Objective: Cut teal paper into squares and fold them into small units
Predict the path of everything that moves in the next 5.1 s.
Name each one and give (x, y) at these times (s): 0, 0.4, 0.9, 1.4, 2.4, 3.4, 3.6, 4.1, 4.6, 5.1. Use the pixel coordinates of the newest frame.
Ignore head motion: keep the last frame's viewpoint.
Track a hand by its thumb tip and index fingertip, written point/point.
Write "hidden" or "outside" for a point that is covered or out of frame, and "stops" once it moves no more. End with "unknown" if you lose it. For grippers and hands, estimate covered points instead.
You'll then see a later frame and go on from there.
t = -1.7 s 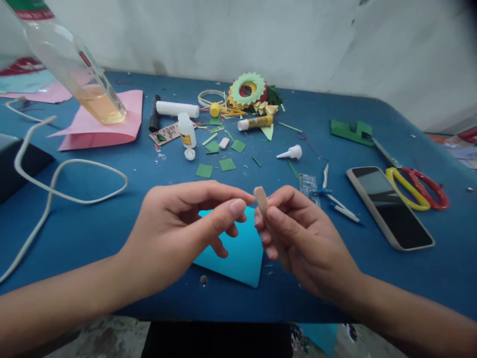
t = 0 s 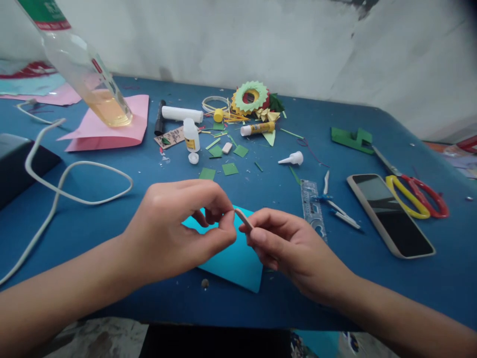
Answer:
wooden craft stick: (254, 235) (261, 235) (257, 232) (258, 233) (257, 238) (260, 241) (259, 241) (257, 245) (260, 242) (266, 241)
left hand: (228, 212)/(226, 224) (232, 207)/(232, 218) (237, 207)/(239, 214) (236, 207)/(237, 221) (236, 209)/(239, 217) (238, 212)/(245, 214) (237, 214)/(243, 218) (234, 207)/(237, 224) (236, 213)/(239, 226) (224, 185)/(225, 188)
right hand: (247, 231)/(244, 237) (253, 220)/(248, 241) (250, 225)/(249, 234) (252, 228)/(248, 235) (250, 233)/(249, 234) (255, 233)/(248, 236) (252, 236)/(248, 234) (253, 236)/(246, 238) (259, 228)/(248, 230) (262, 223)/(249, 236)

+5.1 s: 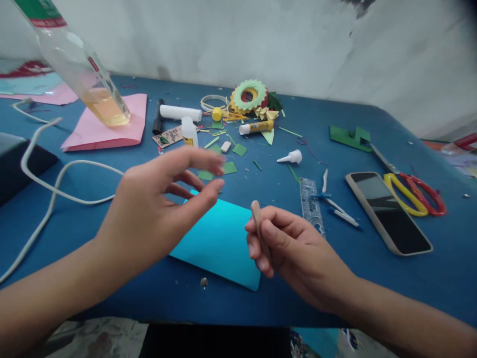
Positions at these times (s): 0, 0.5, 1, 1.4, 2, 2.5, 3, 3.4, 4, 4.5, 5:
wooden craft stick: (263, 239) (255, 224) (258, 223) (259, 230) (258, 227) (253, 228) (259, 214) (251, 211) (255, 205) (272, 191) (277, 195)
teal paper sheet: (218, 241) (218, 241) (218, 241) (218, 241) (218, 241) (218, 241) (218, 241) (218, 243) (219, 239) (218, 252) (225, 278)
left hand: (221, 182)/(222, 185) (229, 202)/(235, 206) (232, 198)/(243, 211) (232, 201)/(235, 217) (224, 206)/(231, 208) (233, 197)/(233, 208) (215, 182)/(205, 197) (229, 228)/(230, 207) (218, 197)/(229, 200) (220, 220)/(214, 214) (237, 220)/(229, 228)
right hand: (259, 221)/(246, 233) (248, 229)/(232, 208) (255, 233)/(241, 210) (252, 238)/(232, 217) (251, 234)/(232, 213) (253, 234)/(233, 216) (257, 219)/(242, 209) (246, 208)/(239, 212) (249, 203)/(243, 207) (254, 193)/(248, 188) (242, 222)/(233, 227)

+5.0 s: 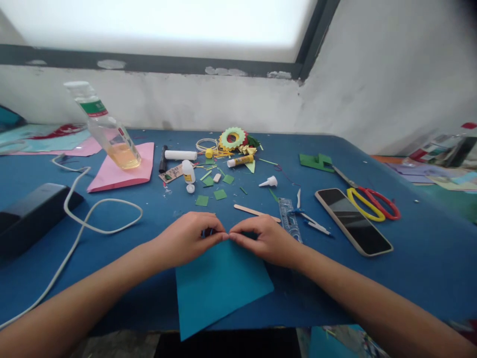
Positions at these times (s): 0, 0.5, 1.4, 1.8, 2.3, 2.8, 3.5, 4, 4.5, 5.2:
teal paper sheet: (220, 279) (238, 236) (233, 217) (227, 248) (226, 224) (226, 236) (229, 239) stops
left hand: (227, 235)/(223, 243) (207, 210)/(201, 215) (209, 209)/(209, 216) (211, 222)/(204, 231) (213, 218)/(215, 208) (196, 223)/(223, 228) (230, 255)/(237, 228) (231, 260)/(239, 230) stops
right hand: (232, 236)/(226, 241) (254, 204)/(251, 208) (256, 202)/(252, 201) (245, 233)/(236, 227) (243, 218)/(248, 216) (253, 223)/(234, 227) (247, 246)/(233, 227) (248, 249)/(234, 226) stops

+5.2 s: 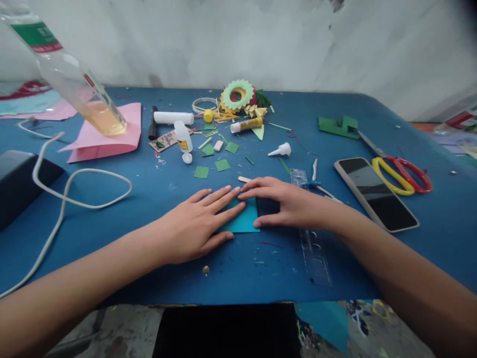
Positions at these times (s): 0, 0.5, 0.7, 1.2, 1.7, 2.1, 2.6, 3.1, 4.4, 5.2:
teal paper sheet: (233, 216) (234, 214) (233, 214) (232, 213) (228, 215) (227, 213) (238, 261) outside (219, 242) (221, 241)
left hand: (236, 238)/(246, 206) (239, 259)/(246, 205) (240, 260)/(246, 205) (237, 262)/(245, 204) (207, 223)/(224, 203) (222, 211)/(225, 194) (236, 235)/(241, 231) (181, 315)/(195, 289) (216, 276)/(220, 257) (214, 268)/(225, 230)
right hand: (254, 226)/(236, 200) (259, 202)/(242, 194) (257, 196)/(246, 195) (254, 204)/(244, 196) (269, 204)/(252, 192) (238, 204)/(235, 193) (246, 232)/(240, 232) outside (234, 292)/(217, 259) (230, 248)/(232, 210)

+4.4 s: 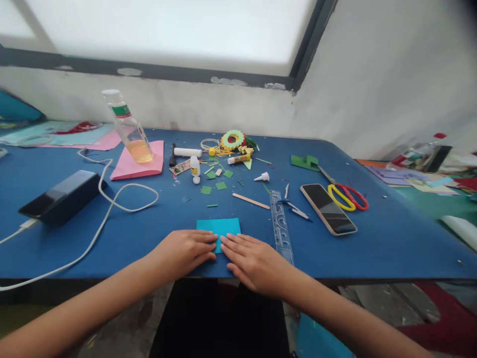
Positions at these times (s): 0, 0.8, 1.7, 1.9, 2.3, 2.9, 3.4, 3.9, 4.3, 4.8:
teal paper sheet: (219, 235) (221, 236) (236, 226) (230, 222) (229, 219) (232, 223) (232, 219) (230, 218) (233, 240) (233, 238)
clear plastic ruler: (281, 229) (281, 229) (281, 229) (281, 229) (281, 229) (281, 229) (279, 228) (279, 222) (252, 211) (251, 203)
left hand: (217, 256)/(220, 248) (215, 253)/(223, 229) (249, 245)/(249, 218) (250, 236)/(242, 210) (249, 237)/(242, 212) (244, 243)/(245, 212) (246, 240)/(243, 205) (241, 241)/(243, 228) (240, 267)/(246, 253) (234, 279)/(252, 247)
right hand: (229, 265)/(218, 246) (226, 240)/(228, 216) (276, 210)/(271, 205) (263, 205)/(260, 201) (244, 212)/(236, 207) (258, 219)/(250, 208) (278, 283)/(272, 239) (291, 255)/(267, 242) (241, 224)/(224, 219) (244, 220)/(232, 208)

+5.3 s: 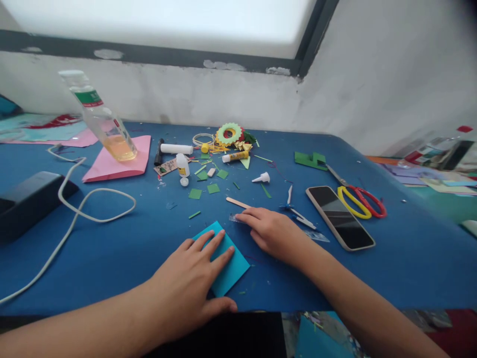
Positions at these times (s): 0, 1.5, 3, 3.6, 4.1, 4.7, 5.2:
clear plastic ruler: (278, 228) (237, 234) (238, 234) (237, 232) (236, 232) (238, 232) (240, 231)
left hand: (235, 306)/(236, 252) (206, 266)/(221, 260) (213, 265)/(225, 254) (213, 263)/(227, 250) (213, 263)/(227, 249) (214, 263)/(227, 248) (212, 259)/(228, 245)
right hand: (253, 228)/(234, 218) (248, 244)/(236, 233) (249, 244)/(237, 233) (248, 242)/(236, 230) (248, 241)/(236, 230) (247, 241)/(237, 231) (268, 218)/(261, 214)

